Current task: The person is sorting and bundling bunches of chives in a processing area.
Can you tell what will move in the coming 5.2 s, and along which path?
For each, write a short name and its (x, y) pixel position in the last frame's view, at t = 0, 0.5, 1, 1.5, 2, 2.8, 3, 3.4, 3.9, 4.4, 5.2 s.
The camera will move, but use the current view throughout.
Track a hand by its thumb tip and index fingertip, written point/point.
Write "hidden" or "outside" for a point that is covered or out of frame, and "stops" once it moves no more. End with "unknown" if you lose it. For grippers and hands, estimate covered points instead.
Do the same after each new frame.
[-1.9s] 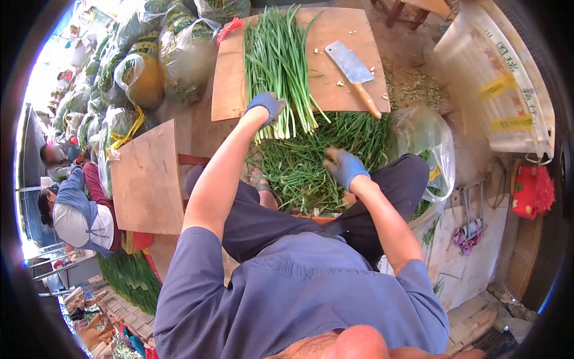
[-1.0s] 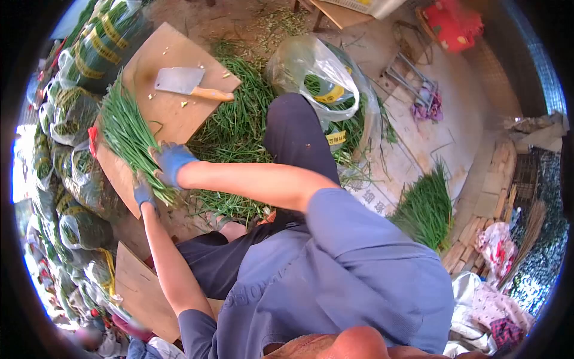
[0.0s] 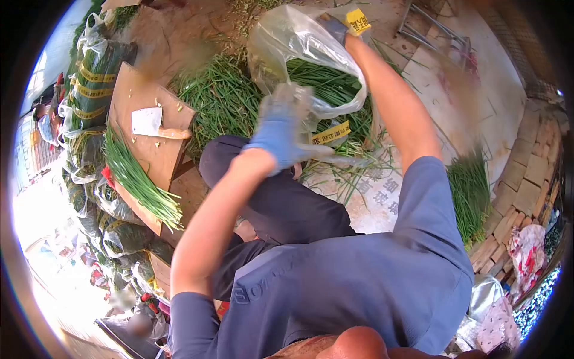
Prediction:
clear plastic bag of chives with yellow tape: (314, 85) (297, 88) (297, 84) (303, 91) (305, 70) stops
bunch of long leafy chives: hidden (316, 76) (280, 65) (263, 67) (295, 60) (327, 97) (398, 132) outside outside outside (129, 351)
left hand: (321, 141)/(307, 87) (200, 89)/(202, 106) (166, 61)/(205, 60) (152, 73)/(188, 64) (263, 141)/(257, 122) (298, 91)/(316, 71) (224, 161)/(242, 143) (232, 322)/(264, 292) (122, 264)/(118, 241) (112, 293)/(113, 284) (171, 261)/(171, 242)
right hand: (315, 21)/(306, 21) (280, 37)/(276, 36) (277, 82)/(266, 58) (291, 47)/(295, 25) (321, 54)/(325, 29) (356, 84)/(361, 63) (453, 87)/(460, 61) unknown

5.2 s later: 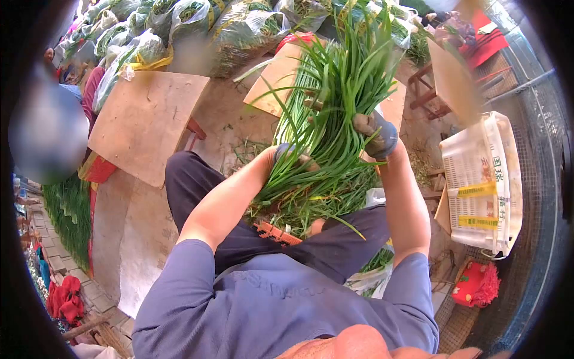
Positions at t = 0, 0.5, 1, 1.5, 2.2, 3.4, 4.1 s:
bunch of long leafy chives: (332, 126) (361, 144) (302, 142) (305, 177) (278, 150) (220, 86) (200, 109)
left hand: (309, 171)/(323, 169) (325, 175)/(340, 176) (293, 169)/(293, 157) (269, 193)/(267, 170) (278, 176)/(288, 163) outside (133, 43)/(163, 36)
right hand: (351, 122)/(328, 102) (383, 112)/(367, 100) (292, 160)/(292, 153) (304, 169)/(300, 161) (263, 162)/(268, 137) (290, 173)/(294, 158) (297, 165)/(292, 162)

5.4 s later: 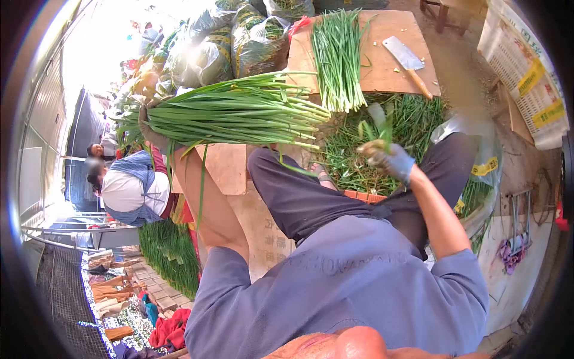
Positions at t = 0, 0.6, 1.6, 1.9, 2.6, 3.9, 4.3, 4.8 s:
bunch of long leafy chives: (229, 112) (238, 119) (219, 127) (221, 131) (222, 139) (204, 152) (199, 158) (203, 156)
left hand: (142, 109)/(150, 108) (140, 115)/(147, 115) (135, 132)/(144, 127) (146, 149)/(157, 138) (135, 151)/(144, 152) (121, 172)/(131, 172) (121, 174)/(131, 171) (128, 173)/(137, 170)
right hand: (368, 149)/(361, 146) (366, 152)/(361, 147) (342, 162)/(345, 133) (332, 119)/(330, 125) (355, 136)/(348, 121) (316, 143)/(310, 136) (385, 150)/(391, 150) (326, 145)/(329, 130)

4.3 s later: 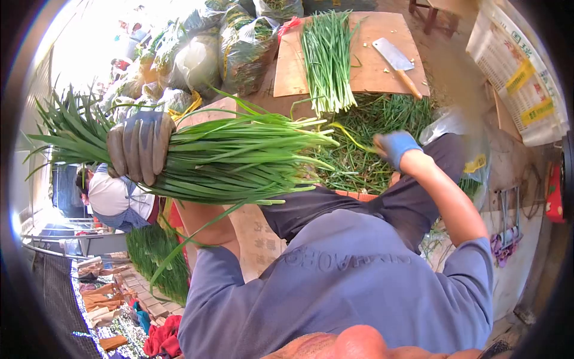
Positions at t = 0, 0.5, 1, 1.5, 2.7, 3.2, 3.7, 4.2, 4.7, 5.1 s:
bunch of long leafy chives: (193, 157) (199, 154) (191, 155) (208, 148) (226, 94) (215, 94) (205, 91) (214, 98) (221, 93) (240, 86)
left hand: (110, 175)/(121, 172) (118, 173)/(128, 170) (114, 177)/(125, 178) (101, 144)/(111, 150) (160, 71)/(173, 61) (159, 79)/(166, 73) (182, 70)/(188, 65) (184, 78)/(191, 73) (191, 69)/(198, 67) (202, 64)/(207, 63)
right hand: (377, 149)/(383, 148) (322, 143)/(325, 128) (358, 141)/(360, 139) (325, 105)/(321, 113) (316, 116)/(305, 116) (316, 142)/(314, 135) (279, 140)/(277, 132) (320, 156)/(316, 138) (283, 74)/(282, 76) (351, 11)/outside

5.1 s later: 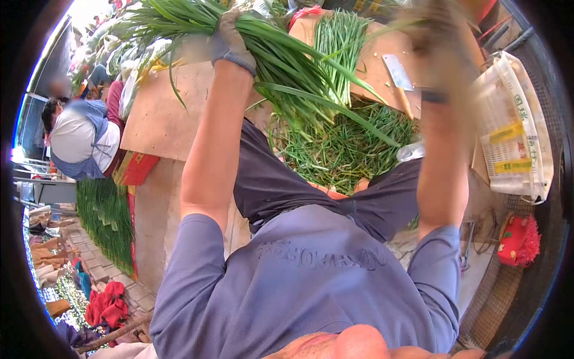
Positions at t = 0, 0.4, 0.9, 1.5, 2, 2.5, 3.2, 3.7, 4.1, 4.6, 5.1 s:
bunch of long leafy chives: (260, 49) (240, 49) (251, 49) (248, 48) (247, 51) (246, 45) (254, 40) (246, 38) (272, 43) (268, 43) (267, 48)
left hand: (232, 13)/(237, 14) (187, 16)/(198, 11) (208, 11)/(209, 15) (208, 11)/(209, 16) (196, 14)/(211, 9) (212, 8)/(224, 4) (227, 4)/(235, 3) outside outside (206, 2)/outside (212, 7)/outside
right hand: (413, 30)/(411, 18) (357, 139)/(350, 137) (292, 95)/(286, 99) (287, 93)/(280, 97) (328, 118)/(334, 116) (291, 101)/(296, 91) (371, 28)/(360, 29) (328, 177)/(337, 158) (279, 111)/(290, 100) (338, 114)/(335, 110) (342, 102)/(335, 102)

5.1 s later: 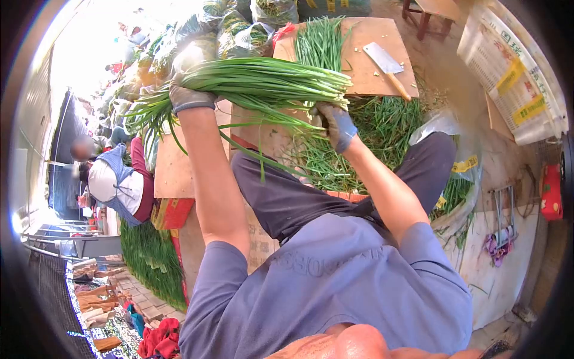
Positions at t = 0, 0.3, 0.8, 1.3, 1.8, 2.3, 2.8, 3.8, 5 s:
bunch of long leafy chives: (240, 84) (240, 79) (244, 80) (250, 82) (249, 92) (249, 100) (248, 107) (248, 107) (241, 122)
left hand: (182, 68)/(192, 56) (177, 70)/(187, 52) (172, 77)/(185, 60) (173, 79)/(187, 63) (166, 87)/(181, 73) (168, 86)/(186, 79) (172, 89)/(189, 86) (163, 90)/(175, 92) (156, 96)/(157, 104)
right hand: (318, 108)/(314, 111) (350, 154)/(352, 160) (359, 102)/(359, 94) (350, 91)/(333, 83) (352, 124)/(350, 117) (319, 93)/(312, 104) (308, 131)/(310, 132) (328, 142)/(328, 139) (388, 117)/(381, 119)

